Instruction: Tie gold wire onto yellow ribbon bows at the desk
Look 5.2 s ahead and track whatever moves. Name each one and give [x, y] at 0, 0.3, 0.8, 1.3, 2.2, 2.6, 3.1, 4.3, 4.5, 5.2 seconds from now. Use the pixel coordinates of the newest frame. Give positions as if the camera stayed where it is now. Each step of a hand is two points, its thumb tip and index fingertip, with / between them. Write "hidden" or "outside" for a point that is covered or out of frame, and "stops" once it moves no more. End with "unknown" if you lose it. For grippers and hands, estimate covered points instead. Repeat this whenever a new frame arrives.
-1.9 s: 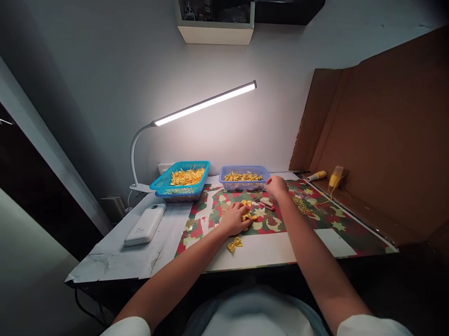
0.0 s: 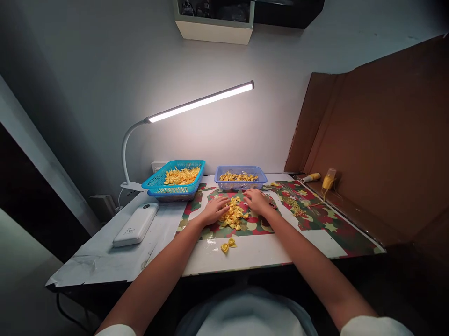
yellow ribbon bow: hidden hidden [235, 200] [230, 199] [230, 198] [230, 199] [231, 204] [220, 200] [215, 200] hidden
left hand: [228, 206]/[230, 202] [223, 202]/[222, 199] [215, 198]/[212, 192] [228, 201]/[231, 197] [228, 197]/[228, 193] [230, 202]/[228, 201] [228, 204]/[226, 207] [217, 204]/[220, 203] [216, 202]/[218, 200] [227, 196]/[225, 195]
right hand: [245, 198]/[243, 195] [237, 199]/[236, 200] [238, 201]/[239, 201] [234, 200]/[234, 201] [232, 196]/[231, 197] [234, 202]/[231, 201] [236, 205]/[234, 207] [226, 205]/[222, 205] [227, 206]/[223, 206] [235, 193]/[227, 196]

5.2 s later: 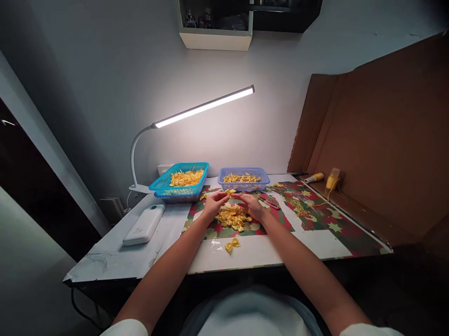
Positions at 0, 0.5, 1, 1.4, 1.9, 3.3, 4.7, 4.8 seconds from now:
yellow ribbon bow: [231, 193] [236, 198] [235, 200] [234, 201] [235, 201] [210, 200] hidden hidden
left hand: [230, 196]/[229, 196] [234, 201]/[233, 200] [233, 202]/[232, 203] [232, 203]/[232, 205] [231, 201]/[230, 203] [205, 199]/[209, 200] [230, 204]/[229, 204] [230, 205]/[228, 205]
right hand: [238, 194]/[230, 196] [236, 199]/[236, 199] [235, 200]/[238, 199] [238, 202]/[235, 204] [238, 200]/[237, 203] [229, 211]/[225, 209] [234, 203]/[233, 203] [233, 204]/[234, 204]

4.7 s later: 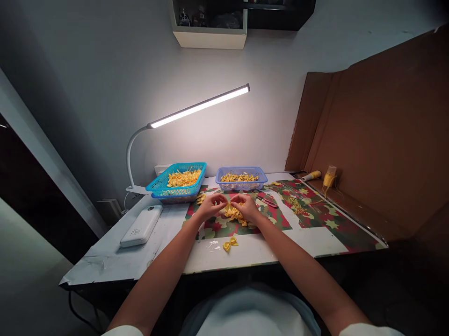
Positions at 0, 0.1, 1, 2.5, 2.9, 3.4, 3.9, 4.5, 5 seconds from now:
yellow ribbon bow: [230, 244] [230, 244] [230, 244] [230, 244] [230, 244] [230, 244] [230, 244] [227, 236] [232, 208]
yellow ribbon bow: [229, 205] [229, 206] [230, 200] [231, 206] [231, 206] [230, 205] [208, 198] hidden hidden
left hand: [227, 204]/[226, 204] [227, 205]/[226, 205] [231, 201]/[232, 201] [229, 207]/[229, 209] [229, 207]/[229, 209] [229, 203]/[226, 205] [209, 195]/[209, 196] [220, 200]/[220, 201] [235, 207]/[231, 213]
right hand: [231, 202]/[231, 203] [231, 204]/[231, 204] [233, 202]/[234, 203] [236, 208]/[233, 208] [236, 207]/[234, 207] [236, 204]/[235, 205] [233, 207]/[232, 207] [228, 239]/[232, 232] [232, 207]/[235, 207]

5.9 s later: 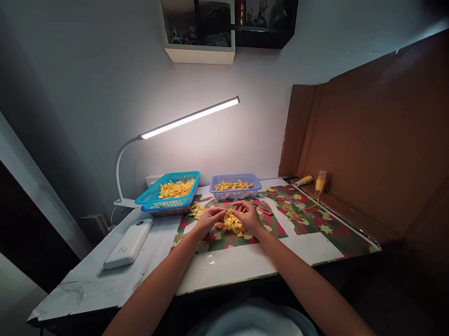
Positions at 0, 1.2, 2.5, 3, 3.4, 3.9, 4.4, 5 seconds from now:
yellow ribbon bow: [229, 212] [228, 216] [225, 216] [228, 216] [226, 218] [219, 222] [224, 208] [227, 214]
left hand: [227, 212]/[229, 214] [229, 218]/[224, 220] [214, 211]/[211, 215] [214, 221]/[219, 215] [218, 226]/[219, 224] [215, 222]/[215, 220] [224, 211]/[222, 210] [223, 216]/[221, 216]
right hand: [232, 211]/[231, 207] [231, 215]/[231, 217] [231, 212]/[231, 214] [233, 216]/[232, 216] [231, 219]/[228, 220] [220, 222]/[220, 223] [226, 206]/[227, 209] [228, 216]/[226, 215]

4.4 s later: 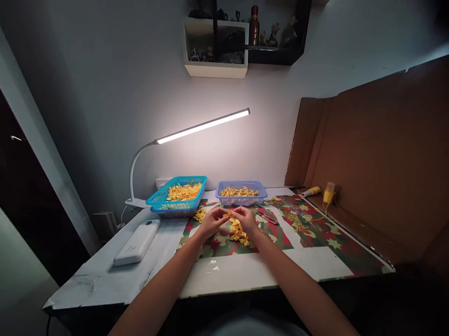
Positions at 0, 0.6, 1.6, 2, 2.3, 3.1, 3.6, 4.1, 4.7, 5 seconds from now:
yellow ribbon bow: [230, 215] [232, 221] [230, 218] [229, 217] [208, 214] hidden hidden hidden hidden hidden
yellow ribbon bow: hidden hidden hidden hidden hidden [231, 222] [231, 213] [231, 218] [231, 218] [231, 223]
left hand: [230, 218]/[228, 216] [229, 222]/[227, 222] [228, 217]/[225, 222] [225, 214]/[224, 219] [208, 208]/[207, 209] [228, 224]/[228, 225] [231, 217]/[229, 218] [230, 217]/[228, 217] [227, 216]/[226, 213] [229, 223]/[228, 224]
right hand: [232, 213]/[233, 215] [233, 222]/[232, 222] [233, 217]/[232, 221] [234, 214]/[233, 217] [239, 216]/[238, 215] [238, 224]/[232, 220] [232, 216]/[231, 220] [233, 219]/[235, 224] [235, 217]/[240, 224] [233, 220]/[238, 227]

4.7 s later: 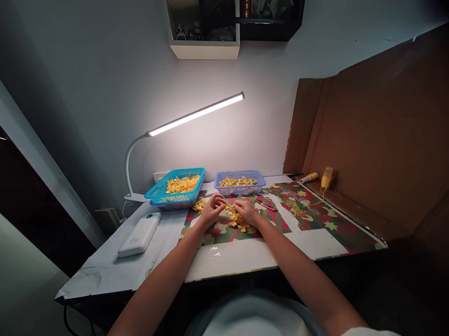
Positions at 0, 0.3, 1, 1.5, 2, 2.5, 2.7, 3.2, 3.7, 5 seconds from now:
yellow ribbon bow: [230, 206] [230, 211] [232, 209] [232, 210] [232, 208] [208, 203] hidden hidden hidden hidden
yellow ribbon bow: hidden hidden hidden hidden hidden [235, 215] [232, 210] [230, 205] [230, 205] [232, 211]
left hand: [226, 205]/[224, 202] [228, 211]/[228, 212] [227, 213]/[226, 214] [230, 212]/[226, 214] [231, 208]/[227, 212] [212, 203]/[212, 201] [232, 213]/[229, 210] [229, 206]/[225, 208] [229, 207]/[226, 206] [227, 213]/[229, 216]
right hand: [234, 205]/[239, 211] [232, 208]/[237, 215] [234, 211]/[232, 210] [232, 212]/[235, 214] [235, 208]/[237, 209] [230, 222]/[235, 221] [229, 212]/[234, 214] [229, 208]/[233, 207] [233, 207]/[231, 204] [232, 214]/[233, 215]

